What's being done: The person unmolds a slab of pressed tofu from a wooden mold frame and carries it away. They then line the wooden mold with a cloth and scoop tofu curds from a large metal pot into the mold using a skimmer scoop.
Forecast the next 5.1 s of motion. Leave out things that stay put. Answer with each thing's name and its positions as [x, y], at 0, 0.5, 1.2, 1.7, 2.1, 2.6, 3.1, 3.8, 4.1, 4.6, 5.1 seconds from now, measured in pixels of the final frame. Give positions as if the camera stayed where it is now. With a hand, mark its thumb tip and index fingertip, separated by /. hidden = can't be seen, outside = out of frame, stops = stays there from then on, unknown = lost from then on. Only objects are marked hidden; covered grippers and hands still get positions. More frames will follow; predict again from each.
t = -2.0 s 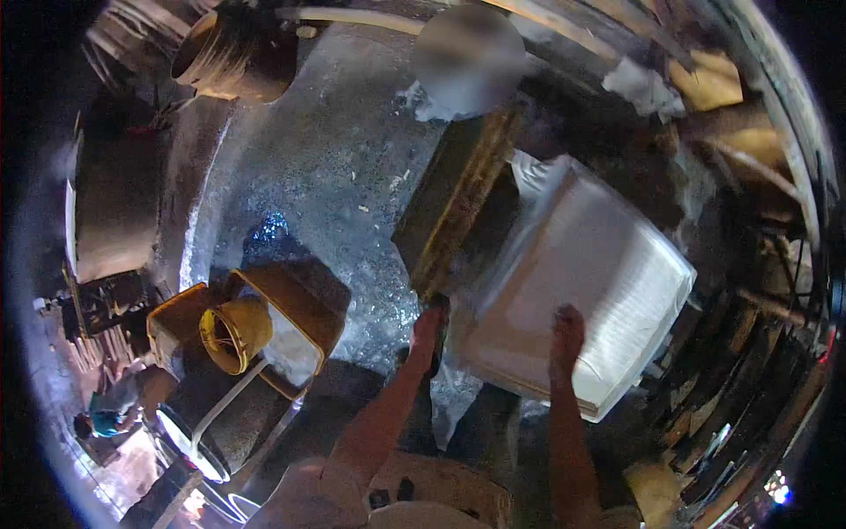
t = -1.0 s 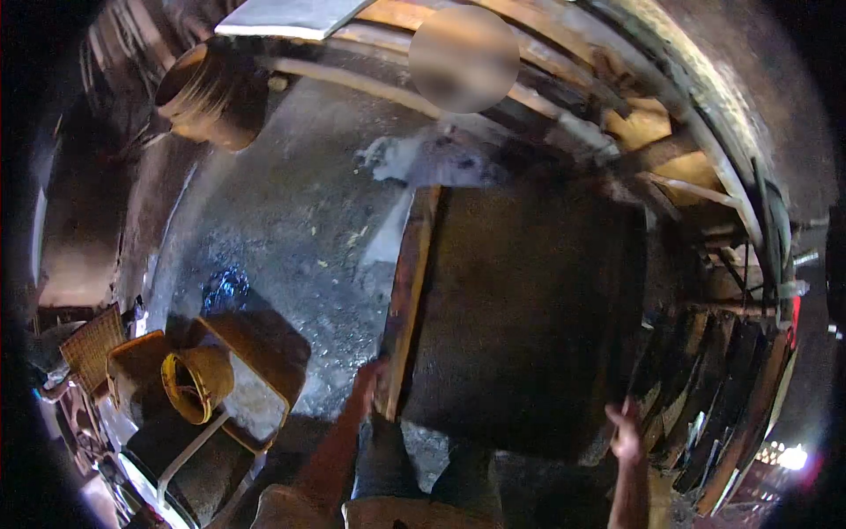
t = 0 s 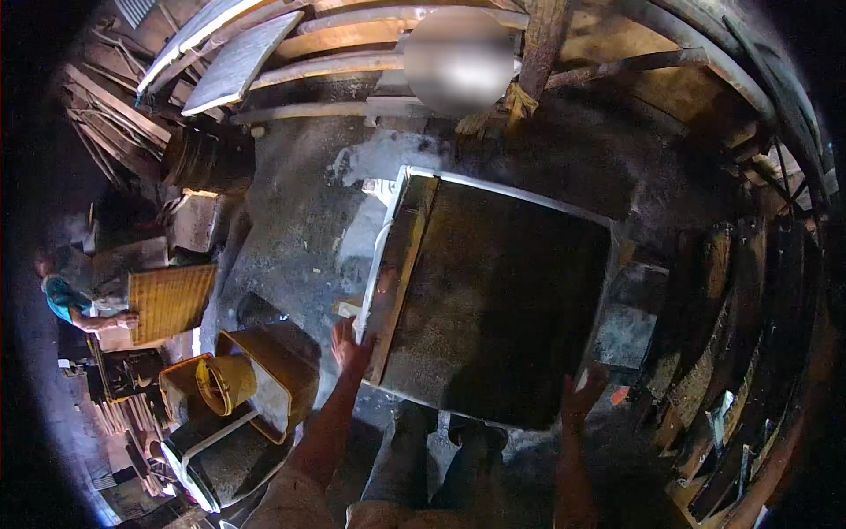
dark wooden board: [489, 302] [508, 302] [522, 305] [522, 305] [522, 305] [497, 300] [552, 309] hidden hidden hidden hidden
wooden tofu mold with black base: [309, 260] [309, 260] [309, 260] [309, 260] [309, 260] [512, 299] [506, 374] [392, 283] [430, 279] [473, 299] [473, 299]
white lining cloth: [386, 231] [386, 231] [369, 268] [363, 250] [417, 281] [434, 293] [434, 293] [392, 289] [396, 283] [398, 285] [354, 331]
left hand: [372, 331]/[354, 319] [407, 288]/[398, 259] [352, 343]/[349, 339] [346, 395]/[349, 394] [477, 423]/[470, 405] [560, 366]/[552, 329] [591, 418]/[587, 364] [401, 371]/[409, 354] [405, 370]/[411, 360] [339, 351]/[323, 331] [338, 391]/[341, 384]
right hand: [573, 374]/[588, 368] [541, 316]/[560, 296] [364, 221]/[360, 208] [388, 147]/[393, 139] [544, 253]/[545, 256] [571, 349]/[569, 346] [643, 383]/[663, 368] [336, 385]/[338, 347] [353, 378]/[353, 350] [499, 418]/[515, 399] [494, 447]/[495, 444]

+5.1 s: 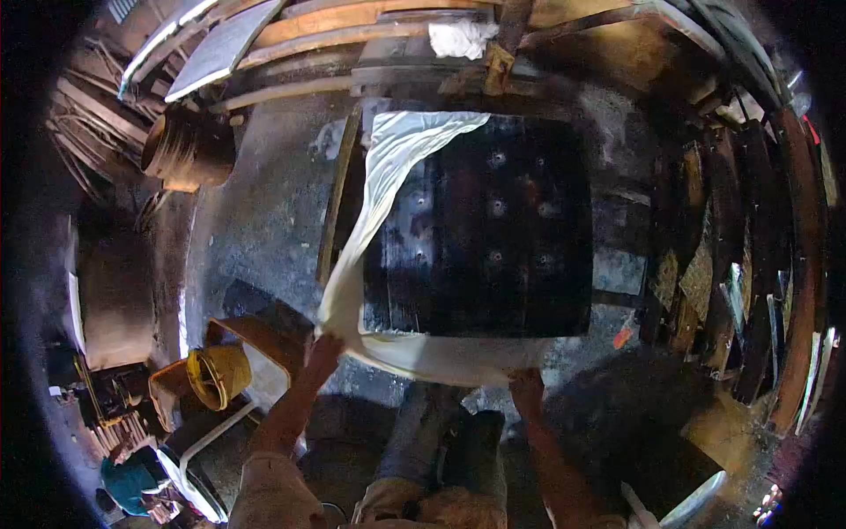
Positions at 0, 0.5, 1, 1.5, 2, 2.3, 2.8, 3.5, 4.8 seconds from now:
wooden tofu mold with black base: [476, 225] [486, 209] [479, 202] [479, 211] [526, 182] [750, 411] hidden hidden hidden
white lining cloth: [354, 284] [469, 208] stops
left hand: [345, 344]/[349, 334] [458, 175]/[448, 154] [386, 183]/[377, 196] [376, 224]/[370, 235] [355, 190]/[342, 203] [370, 338]/[411, 322] unknown
right hand: [518, 380]/[518, 377] [601, 300]/[603, 299] [590, 249]/[584, 245] [590, 235]/[584, 237] [666, 267]/[658, 267] unknown

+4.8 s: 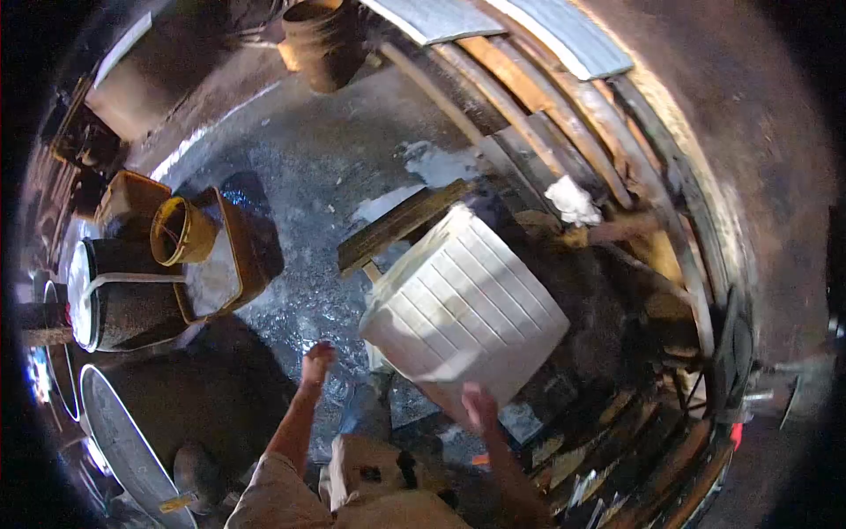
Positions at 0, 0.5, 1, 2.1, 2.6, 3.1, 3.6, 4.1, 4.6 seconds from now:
white lining cloth: [463, 315] [445, 306] [450, 278] [565, 385] [576, 358] [576, 358] hidden hidden hidden
slab of pressed tofu: hidden hidden hidden [479, 319] [485, 322] [491, 324] [497, 349] [355, 210] [174, 81]
left hand: [327, 352]/[331, 346] [381, 306]/[374, 294] [371, 344]/[365, 336] [455, 409]/[459, 394] [431, 275]/[424, 265] [434, 280]/[419, 264] [440, 321]/[437, 302] [310, 222]/[310, 208] [138, 92]/[139, 109]
right hand: [461, 396]/[467, 389] [451, 219]/[444, 211] [534, 218]/[540, 216] [540, 412]/[539, 410] [520, 398]/[525, 397] [534, 367]/[532, 364] [561, 405]/[560, 408] [445, 213]/[466, 228] [236, 13]/[250, 16]

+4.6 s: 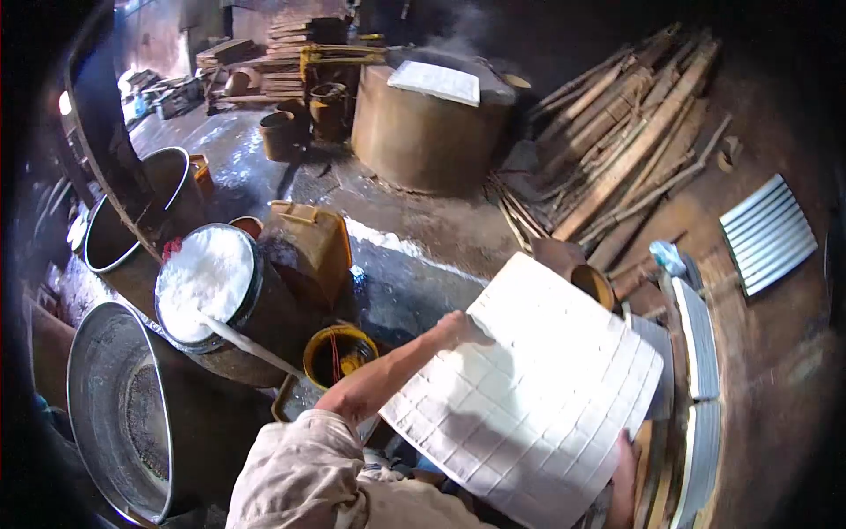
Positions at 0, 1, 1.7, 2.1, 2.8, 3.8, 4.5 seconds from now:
slab of pressed tofu: [529, 390] [358, 83] [263, 62] [218, 67] [178, 66] [137, 82] [109, 103]
left hand: [493, 343]/[469, 341] [316, 101]/[309, 111] [237, 80]/[231, 89] [199, 88]/[195, 97] [165, 82]/[163, 87] [129, 98]/[129, 102] [101, 120]/[102, 122]
right hand: [623, 434]/[620, 431] [403, 73]/[404, 76] [288, 54]/[290, 56] [242, 55]/[243, 56] [199, 53]/[200, 54] [151, 67]/[151, 69] [117, 92]/[118, 93]

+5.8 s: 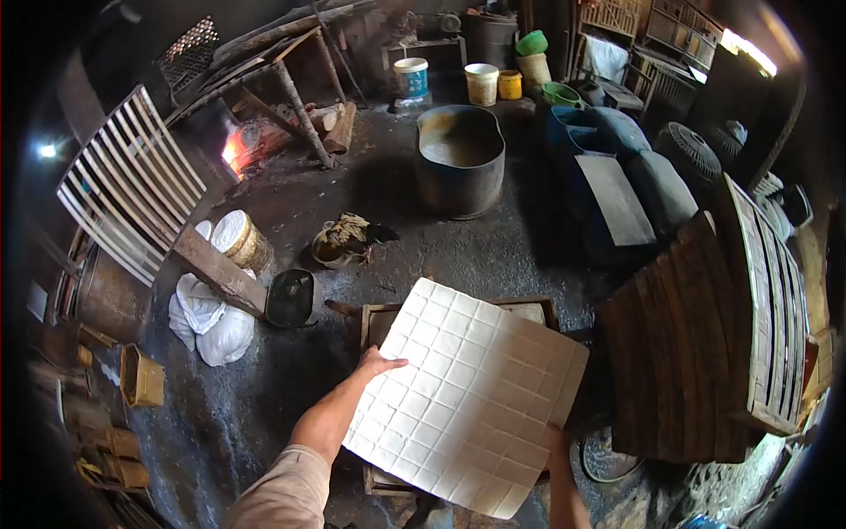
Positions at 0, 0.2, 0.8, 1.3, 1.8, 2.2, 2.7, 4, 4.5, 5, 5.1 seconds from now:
slab of pressed tofu: [465, 394] [450, 400] [374, 406] hidden hidden hidden hidden hidden hidden hidden hidden
left hand: [405, 364]/[382, 350] [397, 374]/[376, 352] [235, 485]/[237, 485] [149, 476]/[152, 477] [130, 480]/[134, 481] [80, 437]/[82, 438] [72, 410]/[75, 411] [70, 369]/[70, 368] [65, 337]/[65, 337] [68, 295]/[70, 295] [70, 288]/[71, 288]
right hand: [548, 423]/[553, 417] [549, 438]/[552, 427] [347, 418]/[362, 410] [188, 371]/[196, 369] [98, 428]/[100, 428] [121, 377]/[126, 381] [83, 377]/[84, 378] [55, 314]/[56, 314] [76, 305]/[76, 307] [80, 282]/[81, 284] [80, 274]/[81, 275]

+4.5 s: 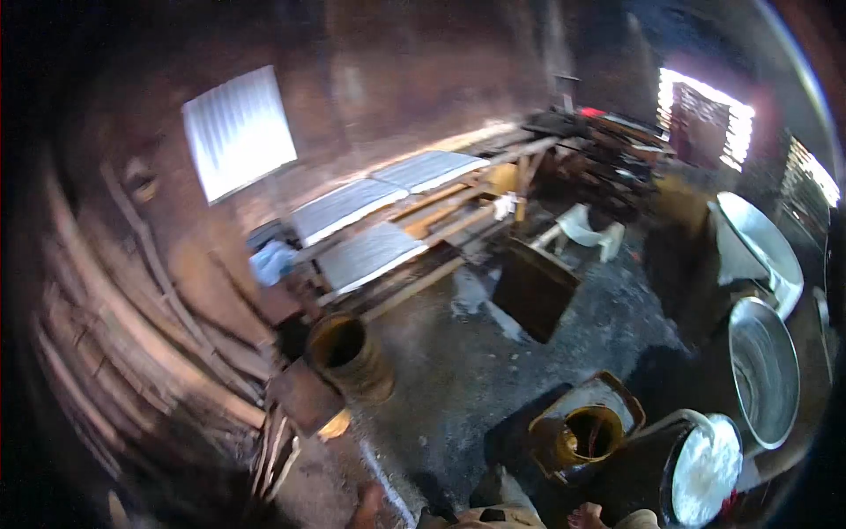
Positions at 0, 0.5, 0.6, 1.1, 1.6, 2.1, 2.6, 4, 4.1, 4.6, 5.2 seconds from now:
white lining cloth: [590, 230] [590, 230] [590, 230] [590, 230] [590, 230] [588, 224] [602, 206] [647, 189] [649, 179] [635, 171] [658, 169]
left hand: [378, 478]/[380, 480] [475, 341]/[480, 345] [499, 327]/[502, 330] [559, 246]/[560, 247] [551, 260]/[554, 257] [607, 227]/[606, 234] [610, 230]/[606, 231] [654, 165]/[650, 160] [660, 160]/[656, 153] [633, 143]/[628, 140] [661, 185]/[662, 184]
right hand: [584, 496]/[577, 500] [613, 416]/[607, 416] [618, 385]/[613, 385] [634, 249]/[633, 251] [607, 233]/[606, 236] [596, 232]/[597, 236] [620, 198]/[619, 201] [656, 188]/[648, 179] [652, 195]/[644, 191] [654, 175]/[648, 166] [665, 160]/[663, 152]

